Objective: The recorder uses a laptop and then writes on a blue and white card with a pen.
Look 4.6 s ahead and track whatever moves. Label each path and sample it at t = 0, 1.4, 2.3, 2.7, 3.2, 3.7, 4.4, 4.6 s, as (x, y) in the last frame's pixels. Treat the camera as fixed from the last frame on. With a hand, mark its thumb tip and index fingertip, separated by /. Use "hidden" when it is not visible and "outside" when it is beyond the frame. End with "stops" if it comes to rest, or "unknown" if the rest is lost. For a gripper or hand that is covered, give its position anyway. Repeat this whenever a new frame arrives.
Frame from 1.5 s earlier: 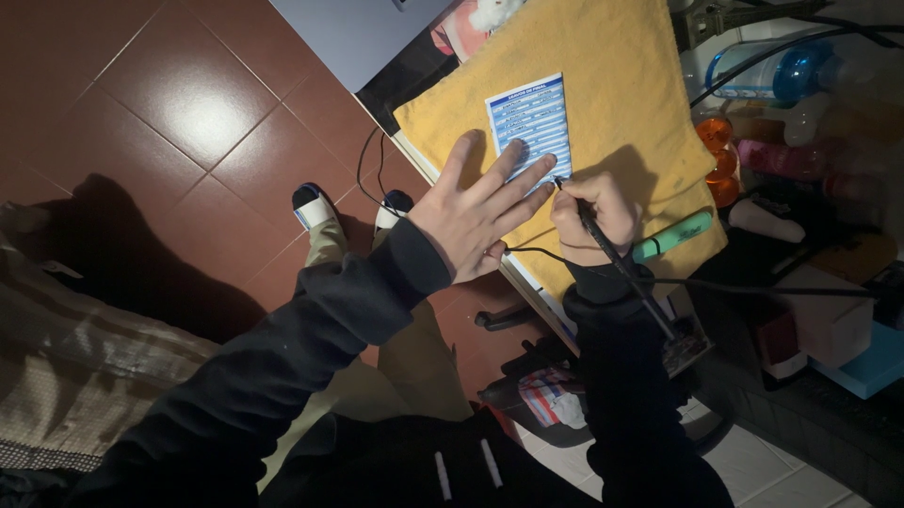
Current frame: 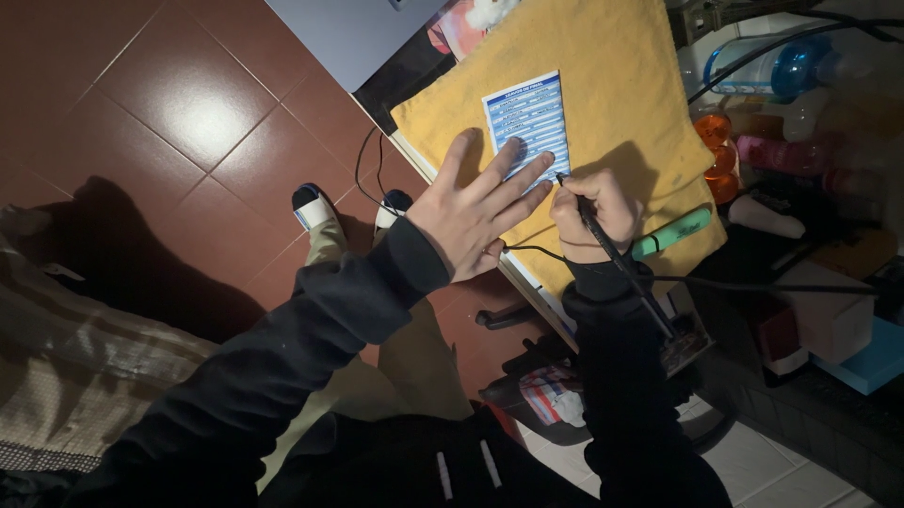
black pen: (610, 248) (646, 248) (644, 226) (659, 232) (657, 226) (656, 225) (652, 229) (650, 228)
left hand: (490, 242)/(546, 178) (497, 236)/(551, 173) (473, 204)/(521, 138) (382, 56)/outside (441, 59)/outside (436, 53)/outside stops
right hand: (565, 189)/(571, 187) (593, 186)/(600, 180) (618, 164)/(621, 159) (638, 163)/(634, 155) (638, 162)/(635, 155) (635, 162)/(631, 154) (627, 163)/(624, 155) (627, 162)/(622, 155)

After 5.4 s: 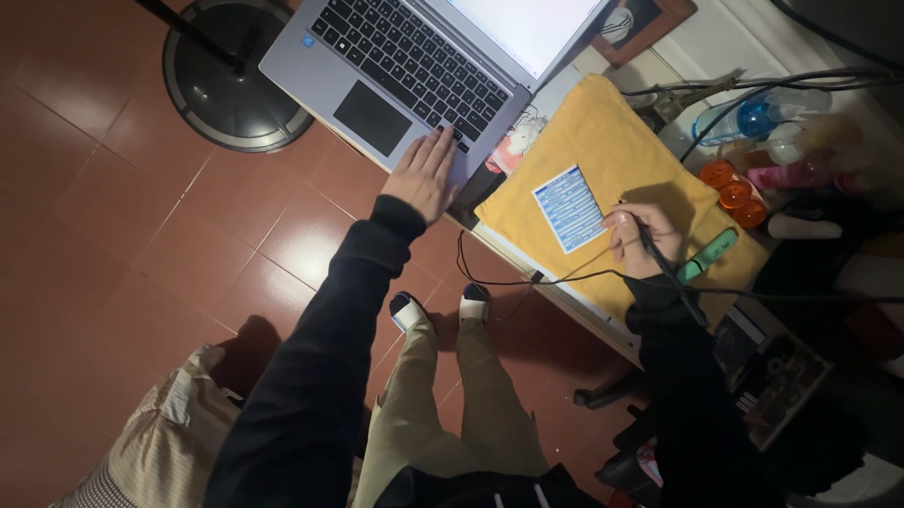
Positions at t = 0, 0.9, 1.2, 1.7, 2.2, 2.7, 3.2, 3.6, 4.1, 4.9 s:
black pen: (662, 262) (668, 248) (664, 246) (670, 263) (664, 243) (643, 255) (641, 258) (650, 262) (627, 267) (609, 277)
left hand: (456, 187)/(452, 139) (521, 265)/(533, 223) (529, 268)/(538, 226) (524, 272)/(535, 233) (520, 273)/(531, 223) (537, 272)/(536, 226) (526, 280)/(537, 226) (522, 263)/(535, 221) (520, 255)/(527, 219) (515, 258)/(529, 221)
right hand: (620, 215)/(616, 210) (634, 197)/(614, 198) (632, 197)/(614, 200) (624, 205)/(605, 205) (627, 198)/(615, 191) (595, 213)/(600, 201) (595, 216)/(599, 204) (610, 219)/(600, 211) (570, 231)/(577, 224) (563, 233)/(566, 229)

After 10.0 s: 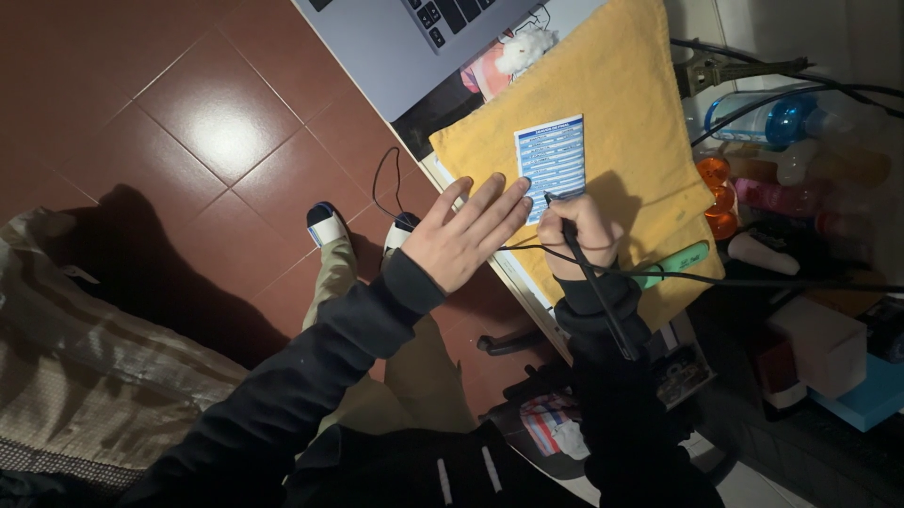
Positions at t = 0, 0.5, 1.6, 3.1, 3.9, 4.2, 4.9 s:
black pen: (589, 274) (632, 269) (630, 257) (629, 253) (630, 251) (630, 253) (593, 287)
left hand: (492, 230)/(524, 191) (491, 229)/(520, 191) (487, 231)/(514, 191) (491, 237)/(513, 197) (490, 234)/(514, 198) (491, 234)/(515, 197) (487, 246)/(517, 210)
right hand: (549, 207)/(556, 207) (599, 204)/(609, 201) (597, 192)/(596, 182) (598, 190)/(594, 178) (599, 188)/(598, 178) (598, 189)/(598, 177) (574, 229)/(563, 222)

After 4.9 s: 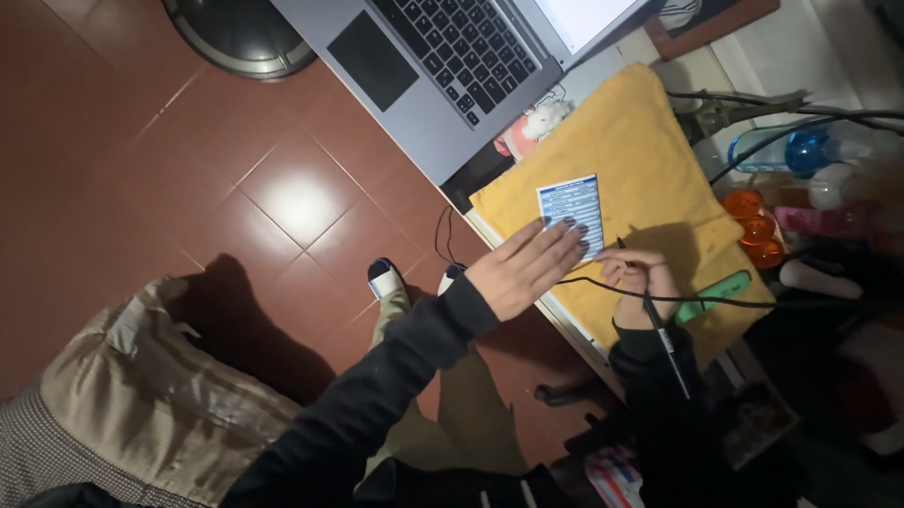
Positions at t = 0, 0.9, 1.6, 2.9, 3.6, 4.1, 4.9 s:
black pen: (654, 317) (655, 296) (624, 291) (656, 246) (653, 249) (643, 254) (646, 288)
blue and white card: (571, 222) (571, 222) (571, 222) (570, 182) (570, 184) (567, 187) (564, 176)
right hand: (634, 260)/(623, 253) (636, 251)/(630, 245) (600, 241)/(594, 233) (602, 201)/(628, 203) (601, 204)/(625, 208) (601, 206)/(619, 208) (614, 237)/(625, 222)

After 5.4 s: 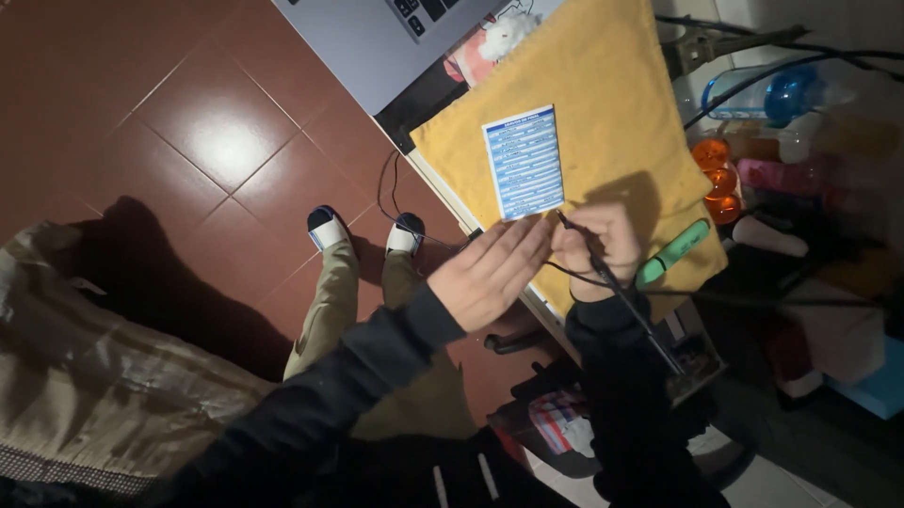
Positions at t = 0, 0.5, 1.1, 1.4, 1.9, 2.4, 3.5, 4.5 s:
black pen: (617, 289) (602, 293) stops
left hand: (516, 267)/(541, 228) (522, 262)/(539, 206) stops

